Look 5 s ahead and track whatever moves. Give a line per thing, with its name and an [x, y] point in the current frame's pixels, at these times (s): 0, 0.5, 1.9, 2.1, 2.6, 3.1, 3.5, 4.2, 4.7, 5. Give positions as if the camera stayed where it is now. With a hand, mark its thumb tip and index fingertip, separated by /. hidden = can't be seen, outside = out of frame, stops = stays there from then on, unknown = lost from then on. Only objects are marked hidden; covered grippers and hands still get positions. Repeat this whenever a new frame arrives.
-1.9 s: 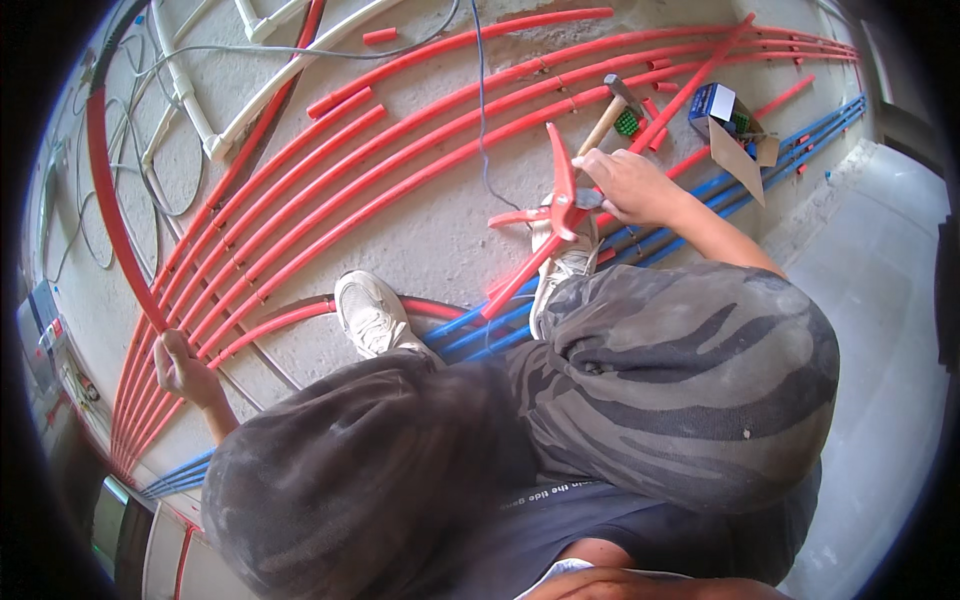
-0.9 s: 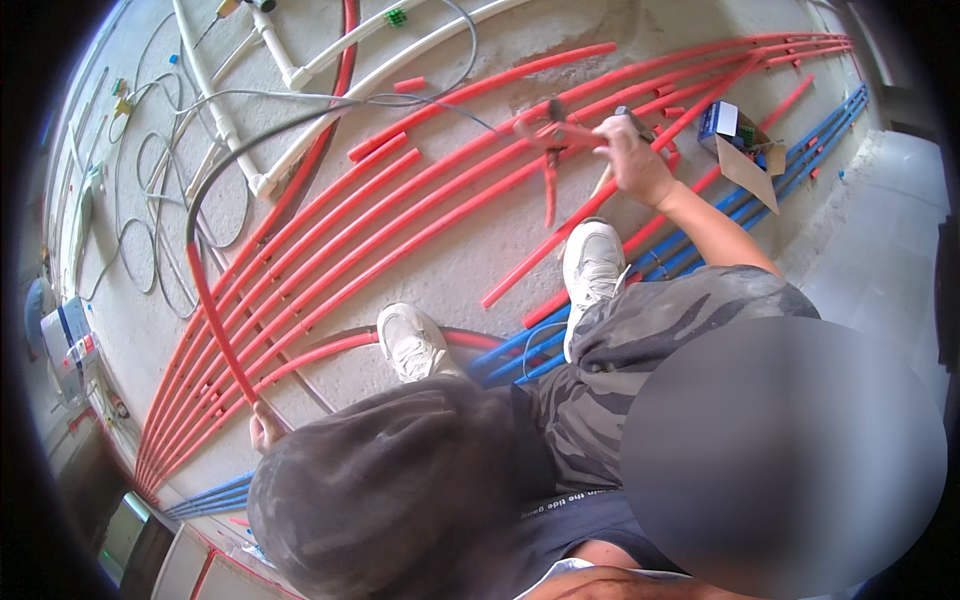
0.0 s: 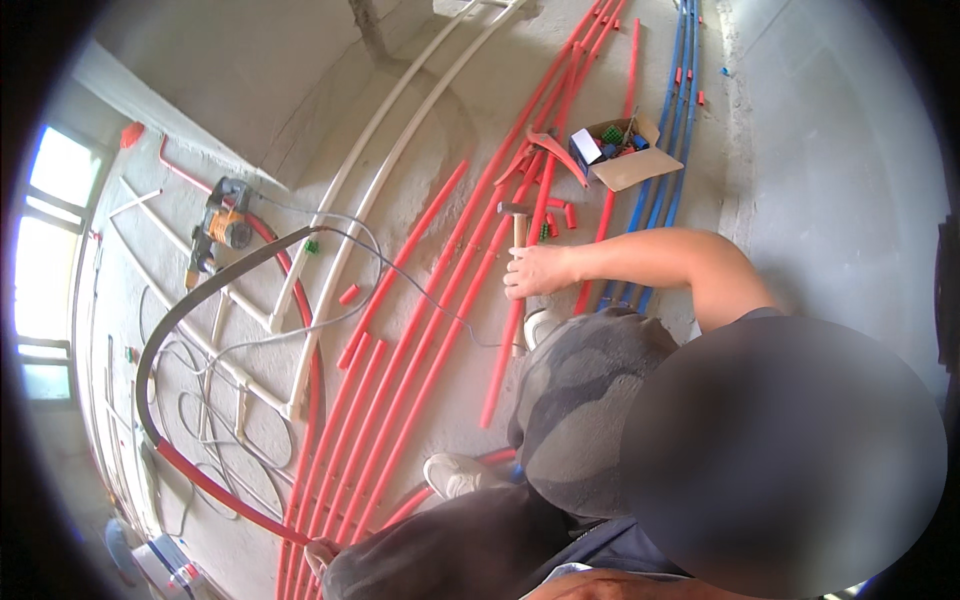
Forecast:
red conduit pipe with bendable end: [228, 499] [246, 454] [287, 370] [292, 339] [360, 269] [426, 254] [422, 240] [431, 241] [444, 254] [433, 246]
dark pipe bending spring with blue wire: [187, 303] [230, 258] [442, 167] hidden hidden hidden hidden hidden hidden hidden
straight red pipe offcut: [526, 262] [544, 129] [480, 92] stops
left hand: [317, 479]/[331, 487] [306, 463]/[318, 472] [258, 435]/[232, 447] [290, 375]/[259, 390] [320, 348]/[310, 340] [370, 372]/[368, 359] [359, 370]/[355, 357] [379, 361]/[374, 347] [397, 370]/[387, 352] [390, 365]/[379, 347]
right hand: [523, 287]/[517, 283] [547, 123]/[542, 121] [450, 181]/[431, 161] [451, 202]/[442, 171] [510, 145]/[515, 126] [510, 136]/[500, 135] [512, 104]/[501, 103] [509, 101]/[495, 100] [504, 126]/[482, 129] [499, 128]/[488, 132]

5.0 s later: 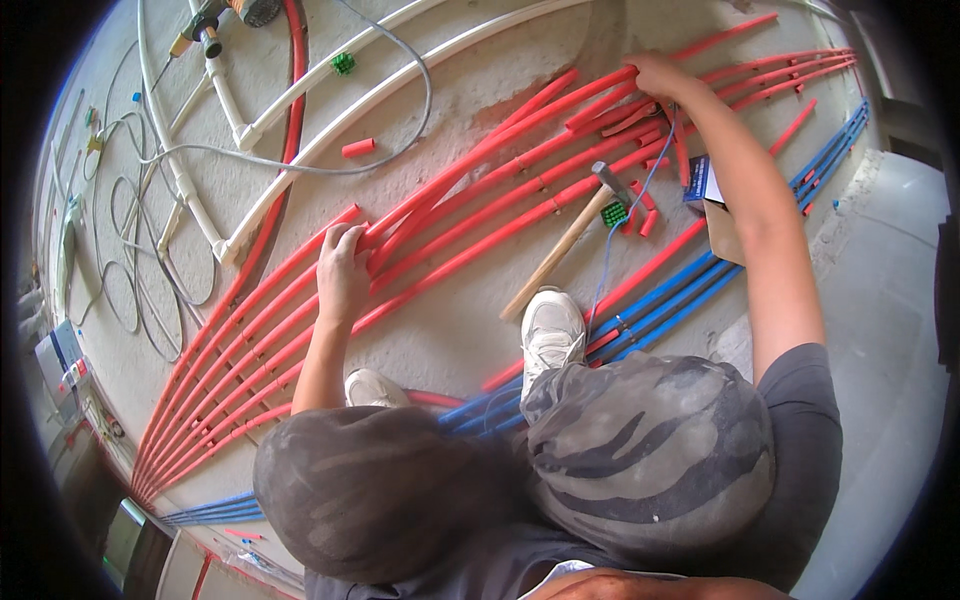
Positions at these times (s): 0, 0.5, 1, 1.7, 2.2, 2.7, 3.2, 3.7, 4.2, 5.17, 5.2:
red conduit pipe with bendable end: [492, 144] [471, 151] [476, 161] [485, 160] [501, 152] [513, 144] [451, 122] [562, 270] [574, 318] [541, 382] [543, 383]
slightly curved red conduit pipe: [458, 171] [466, 184] [400, 81] [563, 143] stops
left hand: [365, 250]/[363, 223] [348, 294]/[349, 276] [323, 189]/[321, 171] [359, 250]/[359, 239] [374, 240]/[373, 242] [380, 231]/[377, 233] [462, 146]/[426, 122] [468, 329]/[419, 282] [479, 391]/[411, 359] [433, 485]/[394, 499] [438, 485]/[399, 501]
right hand: [644, 75]/[628, 67] [634, 72]/[622, 70] [624, 76]/[616, 74] [646, 85]/[636, 73] [558, 119]/[556, 108] [545, 135]/[543, 122] [482, 129]/[483, 105] [767, 264]/[792, 245] [782, 305]/[805, 291] [741, 349]/[769, 348] [740, 354]/[768, 355]

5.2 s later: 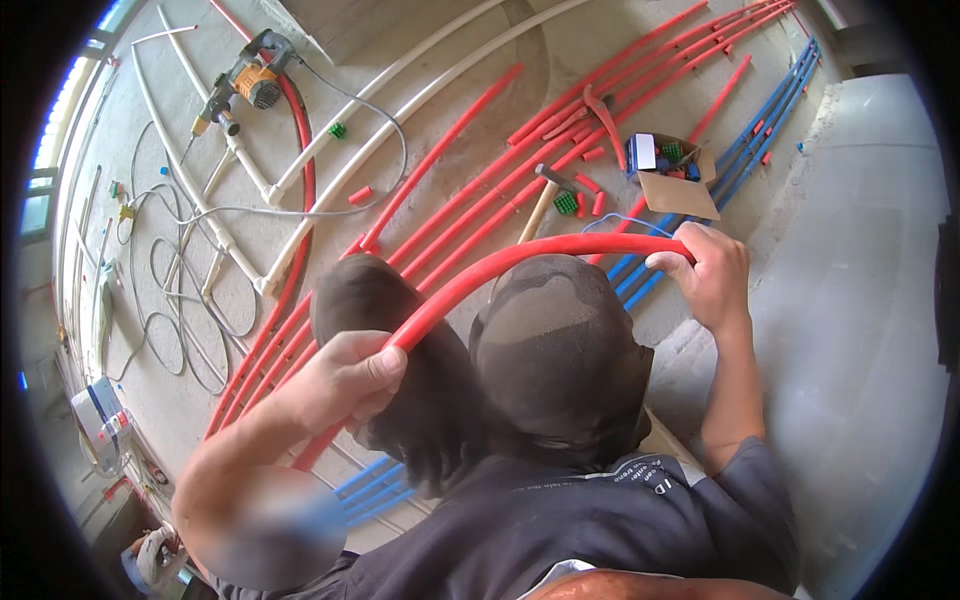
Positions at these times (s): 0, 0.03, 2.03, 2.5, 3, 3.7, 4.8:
red conduit pipe with bendable end: [468, 282] [470, 283] [453, 265] [431, 259] [428, 260] [433, 249] [374, 269]
left hand: [403, 346]/[389, 387] [407, 348]/[393, 390] [444, 263]/[442, 313] [411, 252]/[423, 307] [416, 246]/[425, 299] [440, 218]/[444, 268] [376, 229]/[394, 260]
right hand: [646, 251]/[687, 252] [646, 256]/[688, 257] [595, 236]/[629, 234] [573, 219]/[600, 215] [556, 222]/[585, 228] [528, 169]/[559, 195] [465, 170]/[489, 194]

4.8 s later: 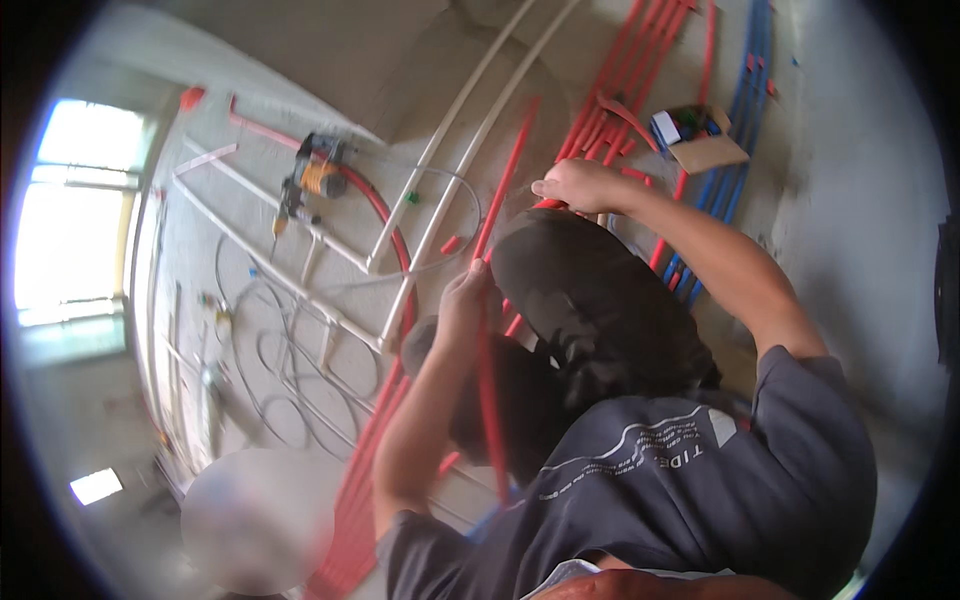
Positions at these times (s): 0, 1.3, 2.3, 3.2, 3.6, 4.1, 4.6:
red conduit pipe with bendable end: [482, 288] [543, 266] [559, 240] [565, 273] [571, 283] [562, 284] [543, 277]
left hand: [475, 254]/[497, 274] [543, 283]/[548, 290] [558, 248]/[568, 241] [540, 316]/[559, 303] [549, 324]/[558, 304] [547, 312]/[552, 289] [527, 336]/[527, 297]
right hand: [531, 189]/[555, 204] [619, 195]/[586, 213] [653, 195]/[622, 190] [686, 193]/[652, 191] [691, 221]/[660, 214] [691, 225]/[666, 210] [666, 227]/[637, 211]

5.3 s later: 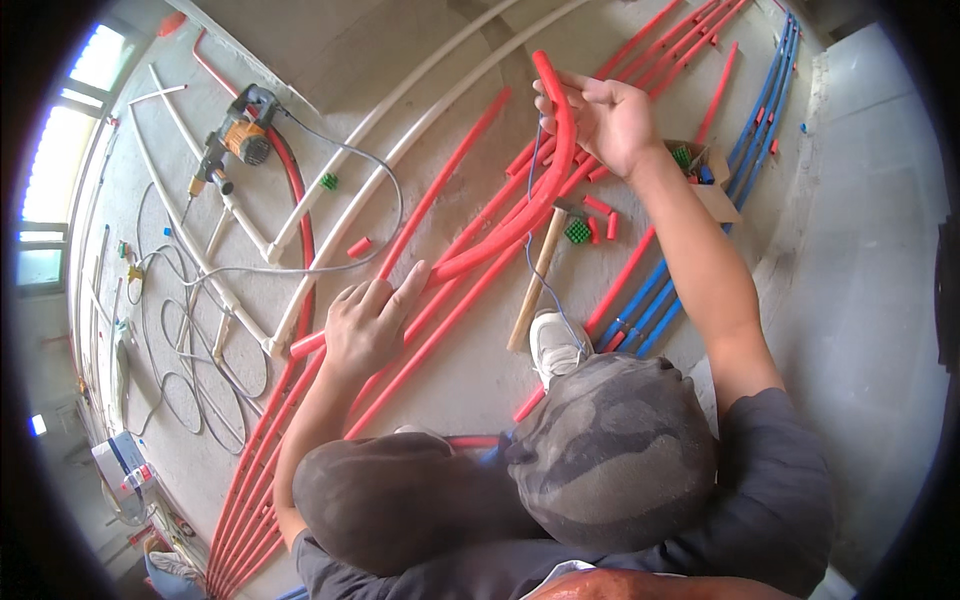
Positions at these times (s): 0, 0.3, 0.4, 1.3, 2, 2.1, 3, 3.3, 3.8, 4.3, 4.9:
red conduit pipe with bendable end: [487, 249] [472, 263] [469, 259] [465, 235] [463, 231] [465, 227] [467, 278] [453, 302] [423, 317] [438, 245] [467, 232]
straight red pipe offcut: [615, 61] [615, 61] [615, 61] [615, 61] [546, 94] [502, 85] stops
left hand: [406, 304]/[421, 263] [440, 297]/[412, 301] [440, 294]/[412, 299] [390, 306]/[382, 299] [391, 296]/[384, 287] [400, 287]/[387, 286] [407, 323]/[361, 303] [400, 362]/[345, 345] [365, 379]/[320, 367] [356, 326]/[342, 318] [387, 317]/[375, 301]
right hand: [578, 87]/[547, 76] [539, 90]/[537, 109] [534, 89]/[534, 107] [514, 124]/[542, 144] [545, 129]/[549, 127] [536, 121]/[536, 110] [604, 56]/[567, 42] [605, 90]/[587, 79] [539, 104]/[534, 93] [517, 57]/[519, 57] [520, 99]/[526, 93]

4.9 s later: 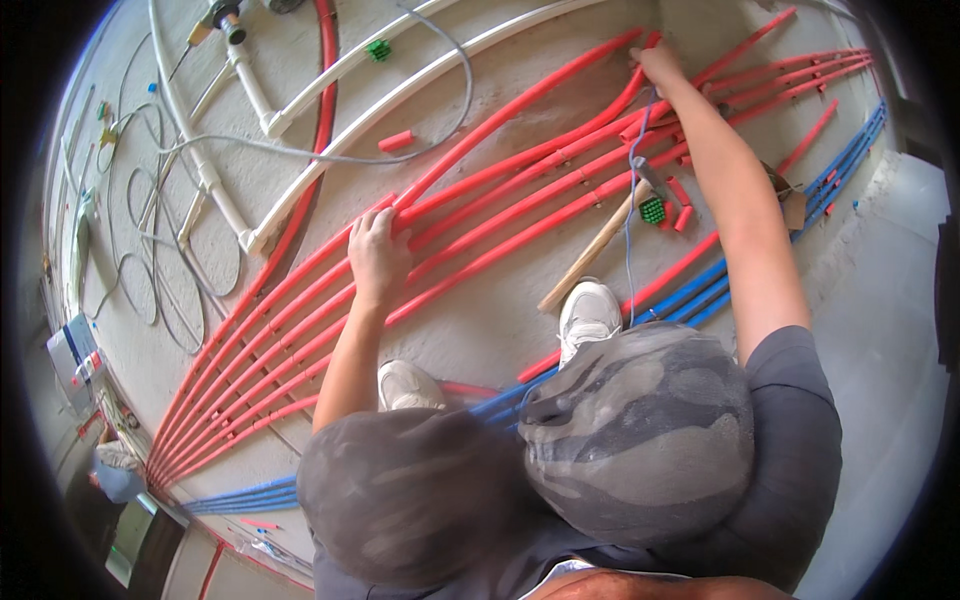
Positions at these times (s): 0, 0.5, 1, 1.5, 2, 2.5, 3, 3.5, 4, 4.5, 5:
red conduit pipe with bendable end: [525, 159] [535, 153] [544, 153] [543, 152] [553, 164] [617, 302] [574, 333] [552, 338] [522, 219] [529, 153] [541, 143]
left hand: [404, 232]/[394, 210] [411, 223]/[398, 203] [419, 224]/[407, 209] [421, 228]/[409, 214] [505, 203]/[483, 187] [537, 317]/[487, 295] [514, 344]/[444, 326] [498, 351]/[437, 346] [403, 280]/[373, 278] [420, 222]/[403, 220] [443, 201]/[433, 184]
right hand: [626, 41]/[633, 38] [629, 53]/[637, 53] [639, 41]/[641, 40] [640, 41]/[643, 41] [645, 28]/[651, 51] [863, 165]/[838, 213] [873, 179]/[852, 225] [857, 229]/[829, 266] [748, 40]/[715, 51] [623, 69]/[642, 90] [632, 70]/[642, 74]

